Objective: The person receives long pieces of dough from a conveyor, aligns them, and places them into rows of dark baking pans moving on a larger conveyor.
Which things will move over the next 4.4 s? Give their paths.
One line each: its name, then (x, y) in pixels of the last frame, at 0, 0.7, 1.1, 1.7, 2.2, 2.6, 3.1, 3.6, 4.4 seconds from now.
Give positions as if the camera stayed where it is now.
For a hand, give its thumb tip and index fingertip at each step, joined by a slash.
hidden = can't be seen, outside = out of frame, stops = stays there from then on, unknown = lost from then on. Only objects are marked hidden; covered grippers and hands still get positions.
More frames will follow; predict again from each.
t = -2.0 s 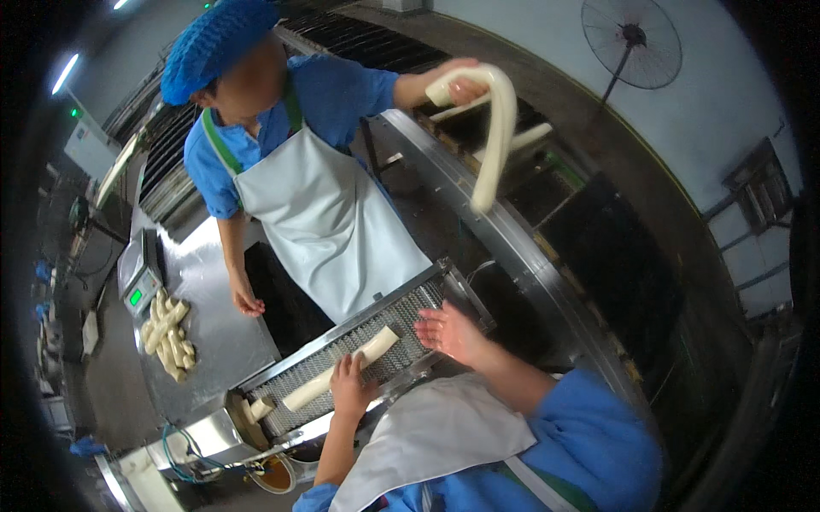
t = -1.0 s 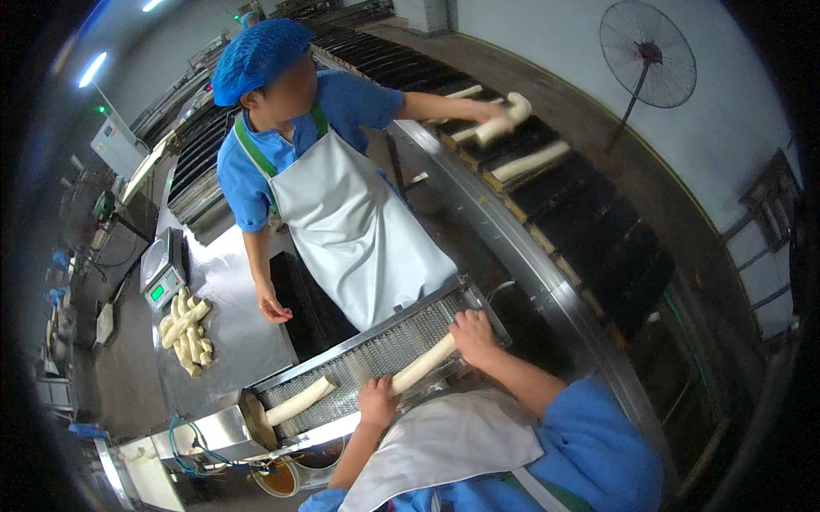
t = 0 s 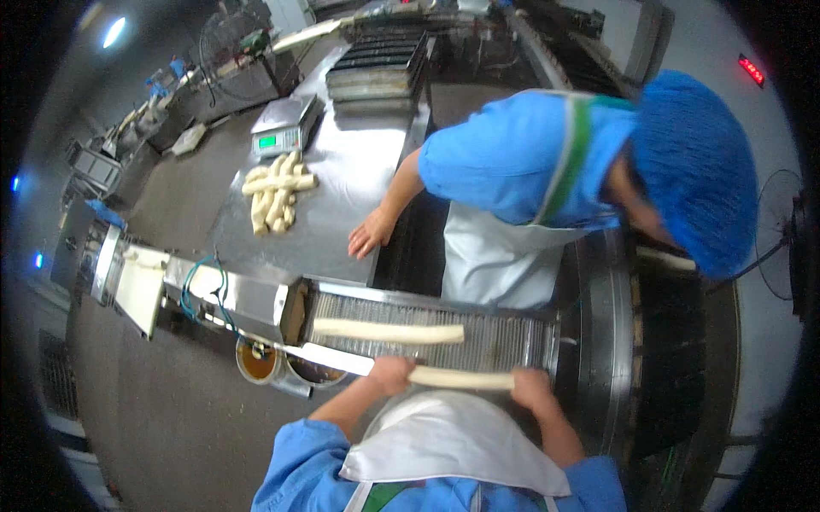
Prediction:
long dough piece: (461, 379) (433, 362) (459, 365) (510, 347) (510, 354) (480, 350) (439, 358) (463, 363) (525, 374)
long dough piece: (388, 332) (429, 337) (459, 343) (533, 326) (530, 336) (490, 331) (339, 304) (268, 212) (278, 233)
long dough piece: hidden (343, 321) (343, 321) (343, 321) (343, 321) (343, 321) (435, 340) (458, 343) (502, 346)
long dough piece: hidden hidden hidden hidden hidden hidden (331, 299) (331, 299) (385, 307)
left hand: (408, 380)/(411, 368) (376, 362)/(379, 353) (407, 377)/(414, 363) (454, 311)/(469, 326) (461, 312)/(474, 332) (423, 324)/(439, 341) (295, 278)/(308, 275) (266, 229)/(274, 237) (388, 329)/(384, 312)
right hand: (518, 387)/(517, 381) (490, 365)/(486, 357) (511, 377)/(510, 365) (560, 358)/(535, 361) (563, 364)/(537, 367) (552, 351)/(511, 363) (490, 350)/(470, 325) (499, 350)/(474, 351) (543, 393)/(514, 369)

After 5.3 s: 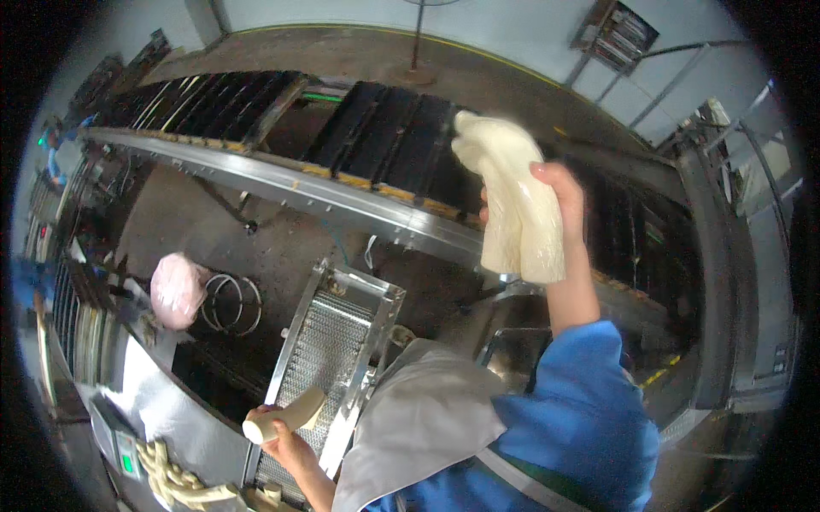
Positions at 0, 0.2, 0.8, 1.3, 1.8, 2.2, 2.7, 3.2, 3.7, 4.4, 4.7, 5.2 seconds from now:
long dough piece: (528, 192) (561, 225) (551, 172) (494, 159) (468, 164) (298, 111) stops
long dough piece: (500, 205) (544, 229) (540, 147) (448, 159) (448, 159) (432, 159) (135, 462) (157, 463) hidden hidden hidden hidden
long dough piece: (290, 417) (290, 399) (300, 382) (314, 385) (317, 378) (294, 413) outside (257, 480) (192, 99) (340, 121) (380, 122) (388, 137)
long dough piece: (272, 493) (272, 493) (272, 493) (272, 493) (272, 493) (272, 493) (272, 493) (328, 382) (379, 133) (390, 131) (424, 135) (468, 146)
dark multi-slot baking pan: hidden hidden (533, 191) (533, 191) (533, 191) (533, 191) (533, 191) (533, 191) (533, 191) (533, 191) (433, 88) (474, 117)
left hand: (277, 420)/(255, 406) (274, 403)/(252, 388) (285, 393)/(261, 379) (292, 405)/(265, 395) (295, 402)/(269, 395) (279, 439)/(250, 428) outside (243, 488)/(225, 477) (236, 37)/(216, 23) (327, 151)/(307, 147) (368, 146)/(352, 126) (386, 144)/(373, 119)
right hand: (535, 166)/(488, 166) (578, 201)/(534, 196) (542, 147)/(541, 141) (466, 178)/(476, 169) (447, 196)/(455, 188) (427, 210)/(425, 202) (132, 359)/(119, 343) (333, 382)/(324, 371) (387, 113)/(375, 132) (360, 176)/(374, 169) (399, 185)/(423, 170) (454, 192)/(472, 178)

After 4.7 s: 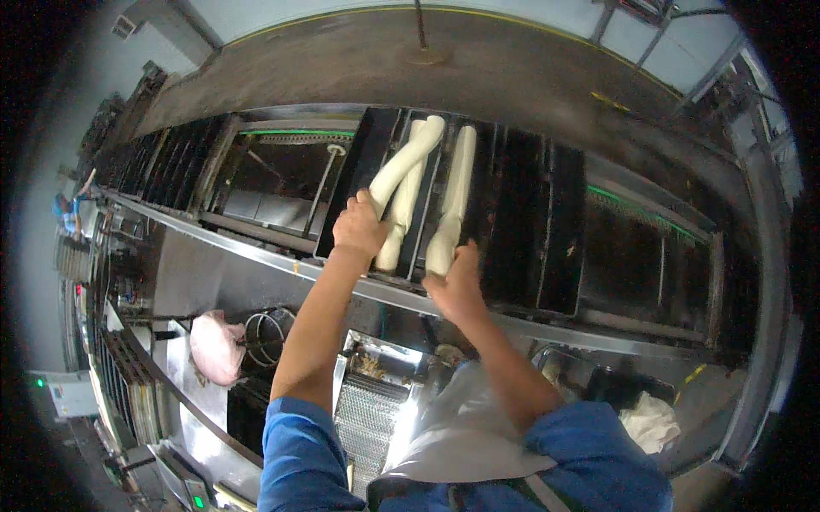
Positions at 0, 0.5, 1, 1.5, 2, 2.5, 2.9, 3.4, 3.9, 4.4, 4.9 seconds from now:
long dough piece: (397, 166) (409, 184) (442, 189) (269, 179) stops
long dough piece: (455, 198) (511, 210) (542, 214) (339, 182) stops
long dough piece: (366, 456) (366, 456) (366, 456) (362, 422) (371, 396) (356, 340) (403, 213) (403, 213) (340, 206) (380, 226) (275, 277)
long dough piece: hidden hidden hidden outside outside outside outside (359, 451) (366, 437) (341, 426) (449, 278)
dark multi-slot baking pan: (459, 205) (526, 215) (547, 225) (516, 227) (473, 209) (434, 214) (396, 211) (396, 211) (298, 217) (333, 235) (158, 313)
left hand: (385, 222)/(359, 196) (407, 222)/(384, 188) (445, 243)/(455, 211) (373, 445)/(349, 426) (376, 422)/(355, 414) (366, 377)/(362, 341) (385, 267)/(367, 244) (353, 451)/(335, 444) (374, 467)/(355, 461) (345, 423)/(339, 406) (443, 296)/(387, 232)
right hand: (430, 276)/(459, 249) (499, 277)/(522, 253) (534, 286)/(548, 249) (500, 301)/(489, 277) (589, 250)/(589, 245) (538, 241)/(539, 236) (523, 257)/(527, 252) (399, 290)/(392, 268) (331, 261)/(333, 244) (378, 285)/(368, 252) (392, 288)/(386, 266)

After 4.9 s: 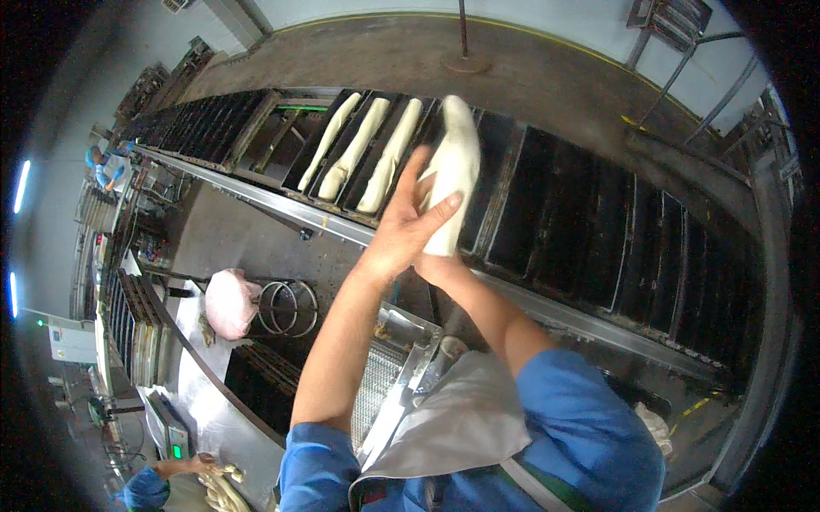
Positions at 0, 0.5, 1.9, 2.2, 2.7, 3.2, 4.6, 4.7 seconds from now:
long dough piece: (317, 179) (215, 197) stops
long dough piece: (451, 173) (225, 186) stops
long dough piece: (301, 470) (301, 470) (332, 453) (335, 459) (336, 450) (325, 473) (550, 270) (555, 264)
long dough piece: hidden hidden outside outside outside (256, 501) (496, 288) (506, 277)
left hand: (449, 205)/(411, 161) (350, 396)/(345, 390) (374, 420)/(360, 411) (367, 457)/(356, 453) (367, 449)/(361, 444) (338, 487)/(333, 477) (363, 326)/(375, 283) (359, 334)/(368, 297)
right hand: (409, 238)/(407, 217) (439, 217)/(439, 200) (419, 353)/(410, 343) (413, 375)/(407, 364) (408, 376)/(405, 357) (366, 428)/(352, 420) (553, 263)/(521, 251) (551, 256)/(523, 245)

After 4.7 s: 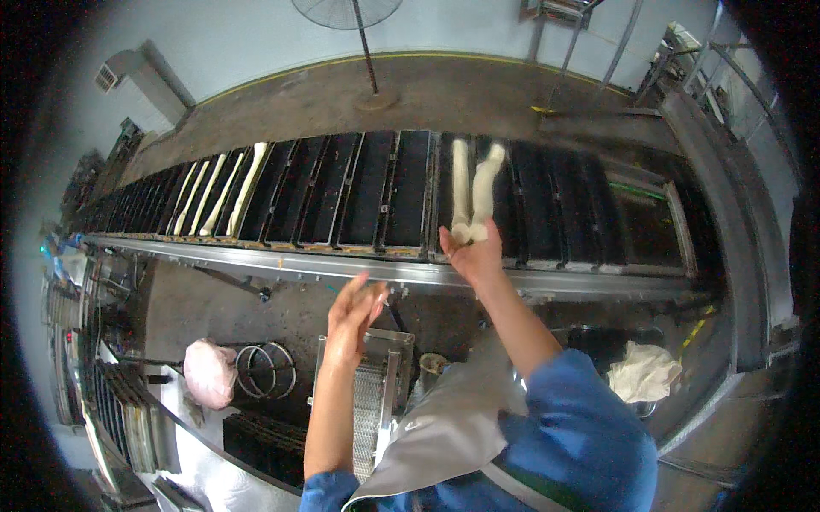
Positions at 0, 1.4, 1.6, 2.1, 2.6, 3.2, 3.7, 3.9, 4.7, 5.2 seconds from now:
long dough piece: (484, 187) (449, 223) stops
long dough piece: (460, 189) (417, 220) stops
long dough piece: hidden (387, 409) (422, 380) (475, 216) (442, 199) (464, 208) (419, 235) stops
long dough piece: hidden (417, 483) (417, 483) (417, 483) (400, 461) (386, 436) (428, 394) (449, 349) (410, 200) (412, 206)
long dough piece: hidden hidden hidden hidden hidden hidden (398, 486) (398, 486) (398, 486) (381, 462)
dark multi-slot baking pan: (530, 205) (530, 205) (530, 205) (530, 205) (448, 213) (465, 215) (463, 224) (463, 224) (380, 208) (386, 209)
left hand: (369, 296)/(365, 275) (396, 436)/(391, 432) (434, 406)/(411, 387) (404, 428)/(385, 419) (401, 456)/(376, 447) (392, 481)/(374, 484) (420, 422)/(412, 420) (449, 388)/(435, 377) (403, 423)/(384, 421) (386, 457)/(365, 455)
right hand: (486, 216)/(464, 219) (402, 394)/(404, 397) (388, 361)/(385, 370) (463, 198)/(460, 202) (423, 230)/(426, 226) (447, 236)/(451, 229) (411, 381)/(416, 391) (406, 343)/(392, 349) (393, 236)/(404, 220) (401, 239)/(413, 221)

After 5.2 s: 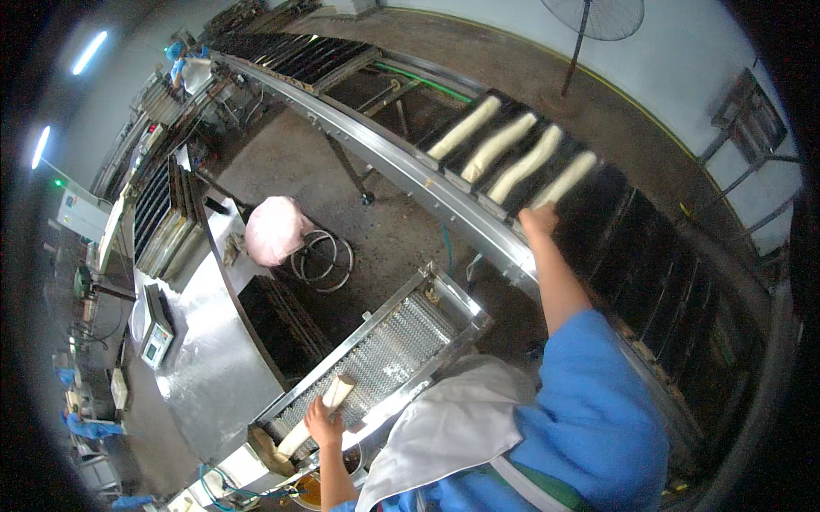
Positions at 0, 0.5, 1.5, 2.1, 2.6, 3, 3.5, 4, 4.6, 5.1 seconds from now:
long dough piece: (561, 183) (602, 212) (461, 126) stops
long dough piece: (315, 416) (339, 399) (583, 223) (559, 175) (487, 147) stops
long dough piece: hidden hidden (289, 431) (289, 431) (290, 420) (258, 433) (277, 443) (285, 414) (274, 427) (250, 447)
dark multi-slot baking pan: (532, 170) (572, 194) (438, 112) stops
left hand: (336, 413)/(320, 394) (322, 438)/(307, 433) (387, 394)/(389, 369) (364, 411)/(351, 394) (324, 417)/(305, 397) (350, 400)/(333, 381) (349, 428)/(334, 410) (337, 418)/(342, 416) (302, 439)/(309, 436) (276, 463)/(269, 460)
right hand: (528, 212)/(552, 202) (571, 258)/(581, 245) (584, 198)/(571, 190) (533, 194)/(530, 193) (476, 332)/(471, 324) (468, 339)/(464, 333) (392, 389)/(373, 376) (402, 347)/(405, 339) (384, 364)/(385, 355) (353, 400)/(355, 389)

